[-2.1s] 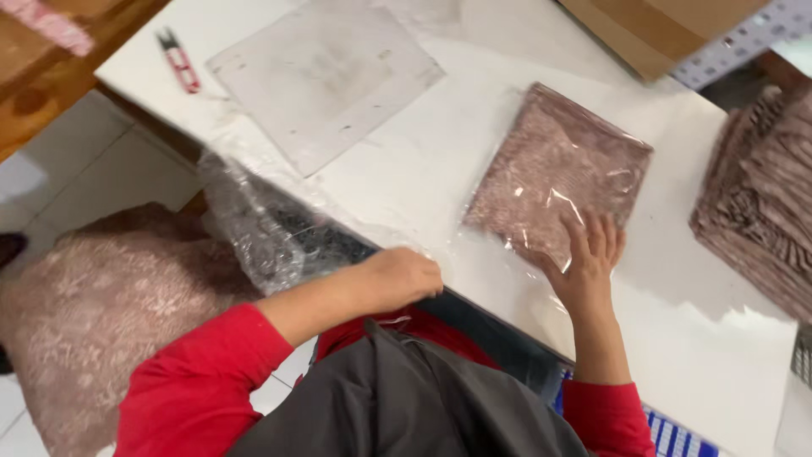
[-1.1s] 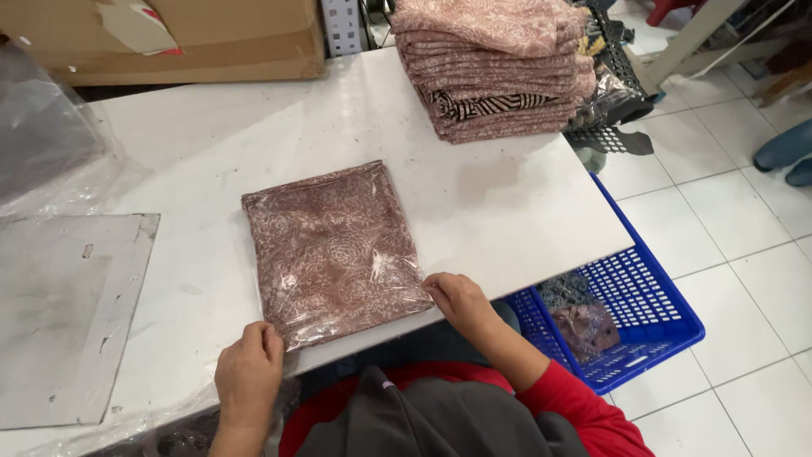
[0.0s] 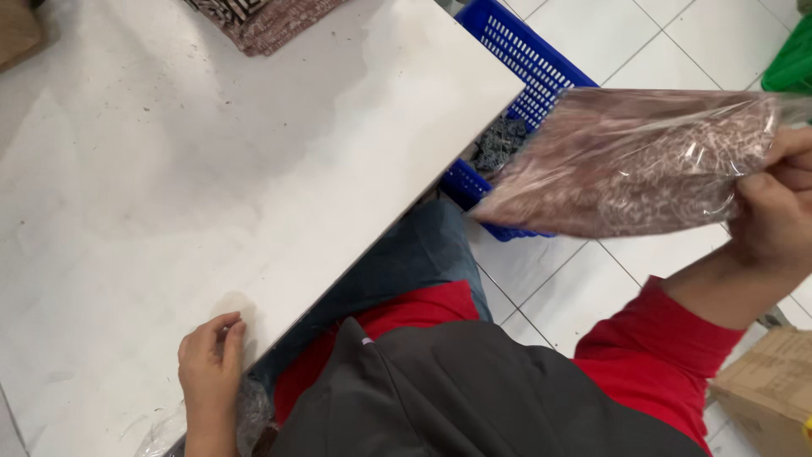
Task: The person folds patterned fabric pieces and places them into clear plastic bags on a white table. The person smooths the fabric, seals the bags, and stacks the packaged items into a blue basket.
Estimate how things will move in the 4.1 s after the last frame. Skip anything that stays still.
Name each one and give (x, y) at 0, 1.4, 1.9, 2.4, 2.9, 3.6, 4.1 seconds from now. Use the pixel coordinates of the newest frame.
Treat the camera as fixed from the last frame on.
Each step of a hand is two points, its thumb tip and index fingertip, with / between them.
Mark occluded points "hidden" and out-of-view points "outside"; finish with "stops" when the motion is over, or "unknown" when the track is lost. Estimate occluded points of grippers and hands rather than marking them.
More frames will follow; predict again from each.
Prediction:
pink patterned fabric packaged in clear plastic: (644, 163) hidden (511, 188) stops
clear plastic bag: hidden outside outside (208, 230) (216, 173) (223, 183) (232, 169)
left hand: (241, 326)/(236, 318) outside outside (294, 296)/(285, 282) (224, 311)/(214, 304) (220, 317)/(218, 318) (237, 322)/(218, 309)
right hand: (735, 168)/(745, 164) (375, 117)/(373, 103) (382, 151)/(380, 137) (272, 205)/(268, 195) (237, 267)/(214, 243) (299, 235)/(284, 236) (258, 268)/(258, 261)

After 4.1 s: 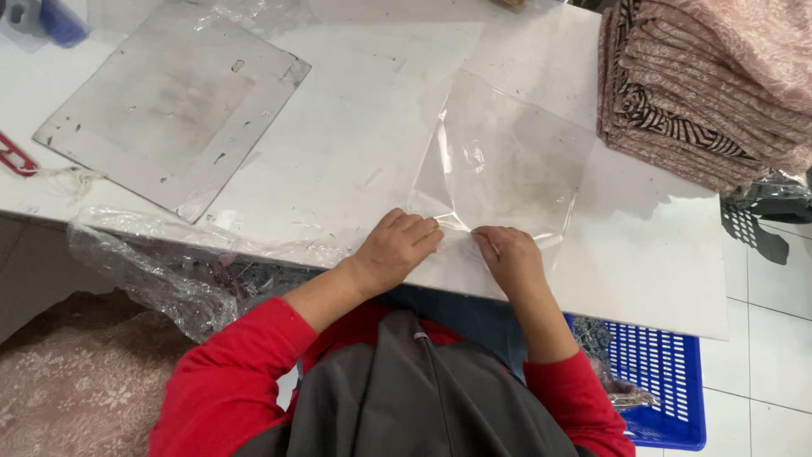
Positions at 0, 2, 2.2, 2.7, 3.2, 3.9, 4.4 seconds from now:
clear plastic bag: (502, 168) (487, 160) stops
folded pink floral fabric: (755, 44) (755, 44) (755, 44) (707, 8) (702, 4) (711, 12) (715, 12)
left hand: (432, 250)/(438, 232) outside (309, 33)/(316, 3) (656, 7)/outside outside outside (664, 4)/(667, 8)
right hand: (473, 237)/(474, 234) (504, 167)/(503, 160) (532, 195)/(531, 187) (600, 180)/(596, 168) (659, 96)/(652, 84) (698, 48)/(675, 46) (722, 35)/(699, 36)

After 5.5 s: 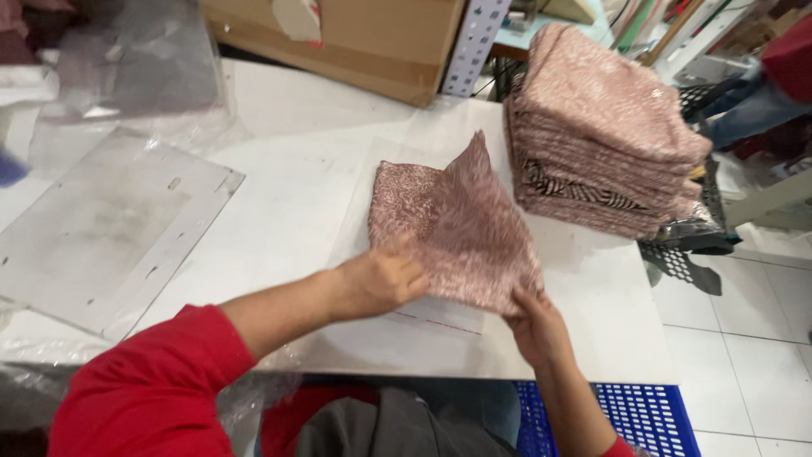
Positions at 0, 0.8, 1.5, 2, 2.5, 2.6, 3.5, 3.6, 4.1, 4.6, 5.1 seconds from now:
folded pink floral fabric: (457, 231) (418, 144) (382, 269) (383, 261) (379, 262) (375, 262) (378, 262) (378, 260) stops
left hand: (412, 281)/(408, 284) (345, 172)/(347, 179) (324, 202)/(318, 199) (323, 192)/(316, 189) (334, 194)/(335, 191) (307, 193)/(304, 185) (303, 212)/(286, 203) (305, 205)/(291, 201) (321, 232)/(317, 198) (317, 220)/(328, 208) (383, 209)/(363, 203)
right hand: (520, 289)/(514, 278) (547, 185)/(534, 165) (437, 236)/(441, 215) (441, 207)/(441, 197) (414, 213)/(403, 182) (407, 208)/(398, 186) (410, 193)/(409, 178) (410, 192)/(413, 180) (412, 187)/(412, 168) (411, 195)/(415, 178) (357, 188)/(375, 154)

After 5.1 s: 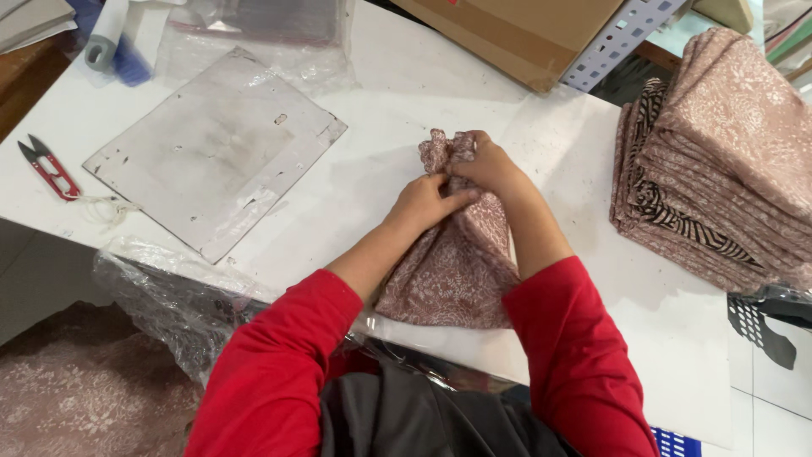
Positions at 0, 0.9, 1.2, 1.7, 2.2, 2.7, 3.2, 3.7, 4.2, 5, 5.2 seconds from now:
clear plastic bag: (438, 343) (504, 282) (515, 328) (515, 328) (492, 285) (516, 249) (519, 243) (517, 223) (578, 219) (637, 249) (588, 245)
folded pink floral fabric: (454, 241) (411, 172) (407, 208) (438, 229) (365, 215) (391, 253) (420, 299) (432, 307) (482, 256) (483, 267) (480, 269)
left hand: (473, 197)/(451, 184) (402, 159)/(401, 132) (407, 191)/(409, 160) (459, 255)/(454, 203) (348, 219)/(357, 184) (352, 268)/(383, 235) (389, 292)/(422, 281) (437, 309)/(461, 293) (472, 214)/(479, 212) (474, 251)/(489, 229) (477, 251)/(486, 229)
right hand: (448, 167)/(473, 134) (461, 294)/(466, 277) (468, 252)/(471, 235) (474, 209)/(468, 196) (409, 334)/(421, 292) (472, 300)/(472, 292) (468, 303)/(469, 297) (531, 254)/(533, 252) (505, 302)/(508, 300) (525, 286)/(532, 287) (539, 300)/(556, 295)

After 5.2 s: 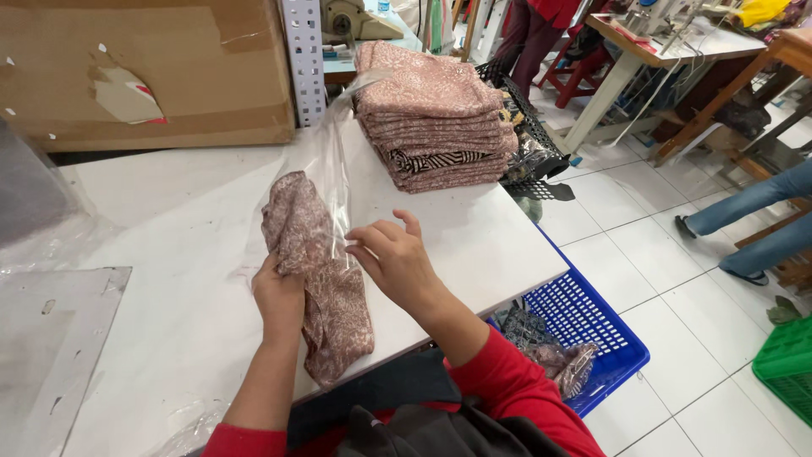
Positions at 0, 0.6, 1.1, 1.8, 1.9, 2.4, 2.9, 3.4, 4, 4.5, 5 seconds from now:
clear plastic bag: (311, 184) (334, 188) (344, 184) (348, 215) (356, 222) (368, 218) (391, 222) (367, 226) (374, 236) (376, 245) (364, 235)
folded pink floral fabric: (317, 273) (346, 284) (347, 290) (290, 295) (289, 297) (297, 291) (323, 276) (299, 293) (304, 298) (316, 301) (326, 300)
left hand: (303, 262)/(297, 242) (340, 261)/(334, 252) (347, 263)/(347, 248) (314, 243)/(295, 227) (319, 245)/(310, 224) (360, 260)/(358, 245) (399, 279)/(402, 271) (379, 289)/(387, 271) (372, 290)/(381, 276) (411, 332)/(400, 284) (377, 343)/(380, 325)
right hand: (345, 250)/(350, 237) (324, 255)/(322, 244) (337, 242)/(338, 235) (348, 268)/(349, 265) (348, 271)/(350, 268) (371, 271)/(370, 262) (382, 285)/(377, 267) (286, 291)/(282, 271) (406, 266)/(406, 244) (403, 277)/(414, 254) (417, 246)/(433, 227)

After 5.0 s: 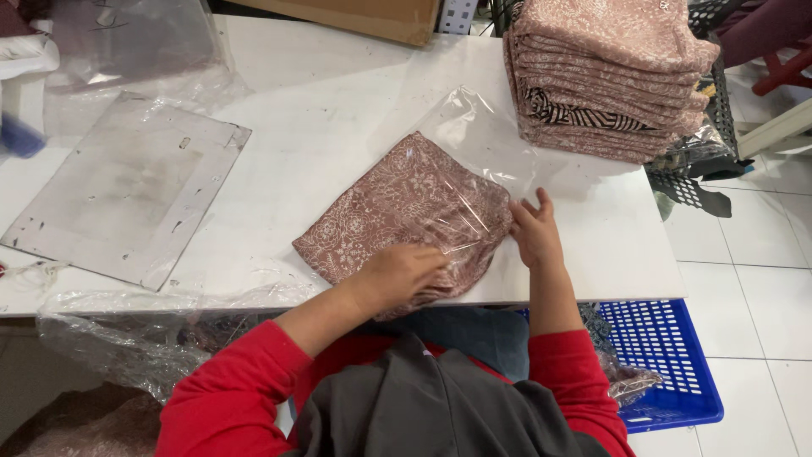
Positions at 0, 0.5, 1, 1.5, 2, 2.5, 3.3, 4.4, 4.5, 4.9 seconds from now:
clear plastic bag: (463, 171) (467, 168) (466, 172) (469, 174) (458, 155) (463, 152) (449, 150) (446, 162) stops
folded pink floral fabric: (403, 222) (404, 235) (411, 235) (413, 236) (423, 225) (426, 225) (442, 230) (439, 239) stops
left hand: (437, 283)/(446, 267) (448, 300)/(455, 262) (485, 280)/(503, 240) (491, 277)/(506, 239) (453, 275)/(462, 244) (478, 264)/(479, 228) (372, 218)/(374, 204) (480, 254)/(497, 226) (499, 246)/(503, 211) (499, 235)/(501, 214)
right hand: (515, 202)/(540, 189) (456, 260)/(460, 242) (504, 243)/(507, 233) (513, 228)/(539, 204) (495, 234)/(508, 208) (492, 242)/(500, 221) (525, 235)/(522, 238) (529, 211)/(519, 213) (522, 217)/(516, 216) (513, 221)/(514, 218)

